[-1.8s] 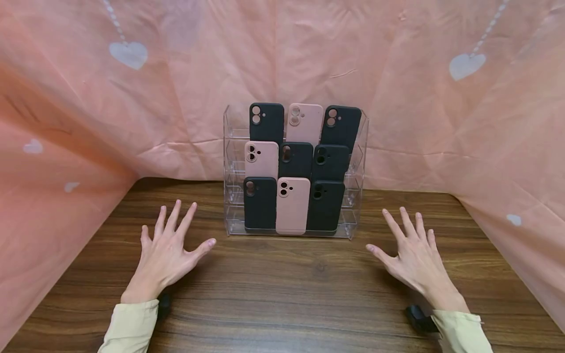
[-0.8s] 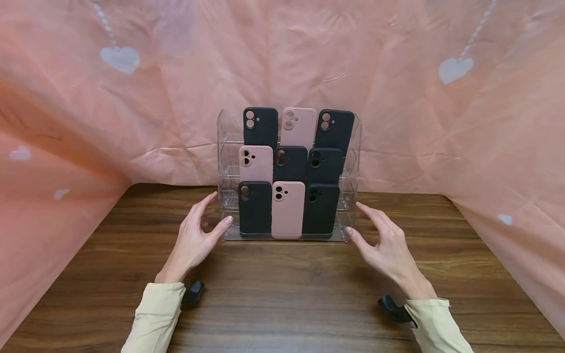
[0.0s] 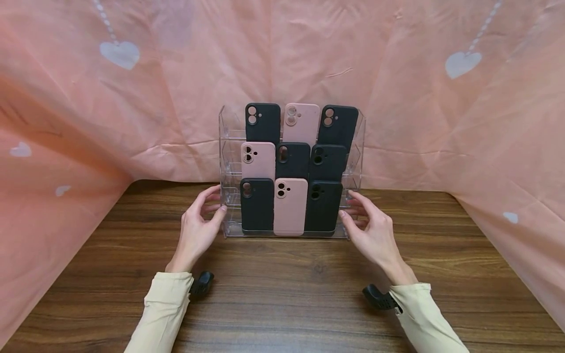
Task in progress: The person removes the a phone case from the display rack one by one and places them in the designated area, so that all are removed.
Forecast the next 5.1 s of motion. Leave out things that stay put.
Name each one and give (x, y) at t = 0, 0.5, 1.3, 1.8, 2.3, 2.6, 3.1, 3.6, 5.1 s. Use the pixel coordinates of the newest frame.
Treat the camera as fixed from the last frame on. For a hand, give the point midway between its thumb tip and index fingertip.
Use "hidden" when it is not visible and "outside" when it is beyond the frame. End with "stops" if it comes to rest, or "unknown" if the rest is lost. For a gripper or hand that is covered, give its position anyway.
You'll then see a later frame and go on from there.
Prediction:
black phone case: (323, 208) (323, 208) (323, 209) (324, 209) (329, 202) (327, 201) (315, 213) (302, 226) (276, 251)
right hand: (350, 203) (347, 201) (344, 199) (345, 201) (351, 196) (350, 196) (338, 208) (326, 216) (296, 231)

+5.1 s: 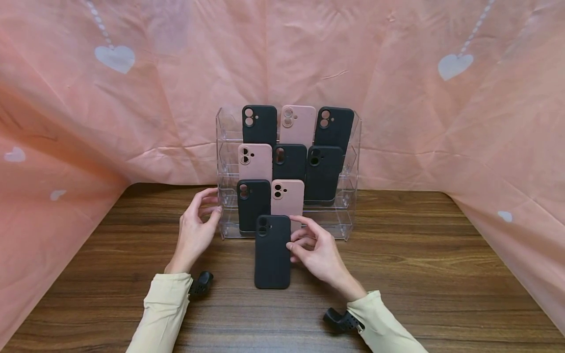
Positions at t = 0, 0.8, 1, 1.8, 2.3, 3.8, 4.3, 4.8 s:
black phone case: (273, 252) (264, 262) (261, 266) (255, 270) stops
right hand: (293, 232) (281, 244) (278, 246) (273, 252) (273, 253) (311, 209) stops

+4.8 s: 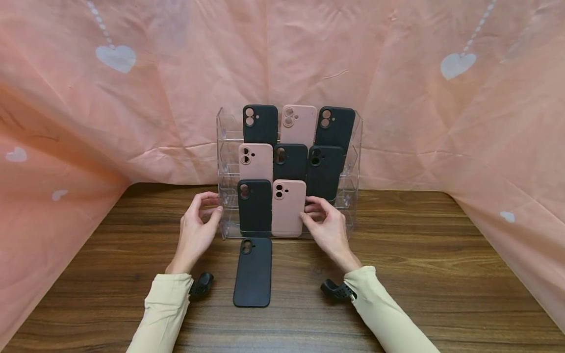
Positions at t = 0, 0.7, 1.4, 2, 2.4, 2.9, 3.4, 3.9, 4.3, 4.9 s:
pink phone case: (289, 208) (290, 201) (294, 209) (298, 224) (297, 234) (294, 245) (294, 255) (294, 264) (291, 269) (286, 272)
right hand: (308, 207) (311, 202) (316, 208) (318, 222) (318, 230) (312, 240) (310, 249) (310, 257) (308, 261) (301, 264)

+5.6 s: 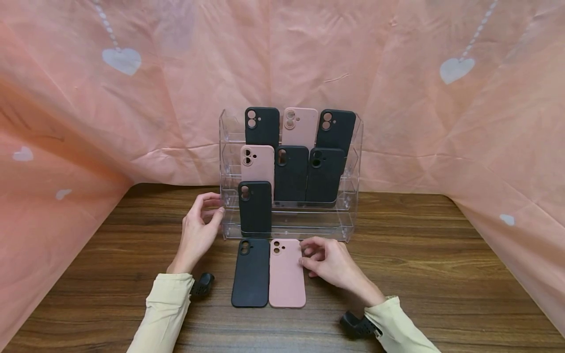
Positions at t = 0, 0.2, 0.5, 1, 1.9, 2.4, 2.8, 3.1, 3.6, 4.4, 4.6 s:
black phone case: (255, 209) (255, 209) (255, 209) (255, 209) (255, 209) (255, 209) (255, 210) (256, 207) (261, 203) (272, 207) (277, 210)
right hand: (304, 255) (303, 249) (300, 237) (294, 220) (280, 210) (275, 211) (275, 210) (275, 209) (282, 205) (295, 207) (299, 209)

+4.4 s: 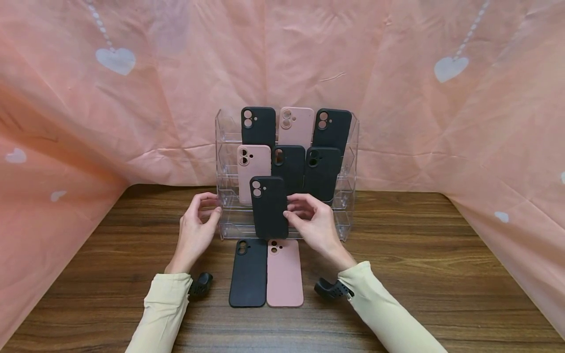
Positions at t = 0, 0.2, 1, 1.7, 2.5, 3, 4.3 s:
black phone case: (269, 207) (274, 210) (289, 221) (303, 232) (318, 248) (325, 259) (319, 272)
right hand: (292, 207) (296, 208) (311, 218) (323, 227) (339, 240) (345, 249) (334, 260)

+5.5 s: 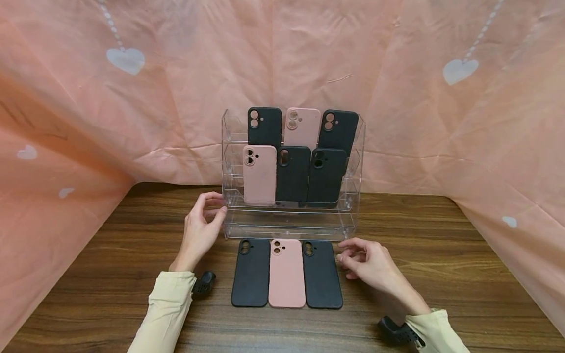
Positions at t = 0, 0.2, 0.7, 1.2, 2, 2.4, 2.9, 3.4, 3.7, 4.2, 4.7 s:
black phone case: (328, 177) (328, 177) (328, 177) (328, 177) (328, 177) (328, 177) (326, 179) (326, 181) (329, 174) (334, 170) (345, 188)
right hand: (342, 253) (345, 245) (349, 221) (353, 202) (352, 178) (350, 169) (348, 168) (346, 173) (348, 168) (356, 165) (368, 180)

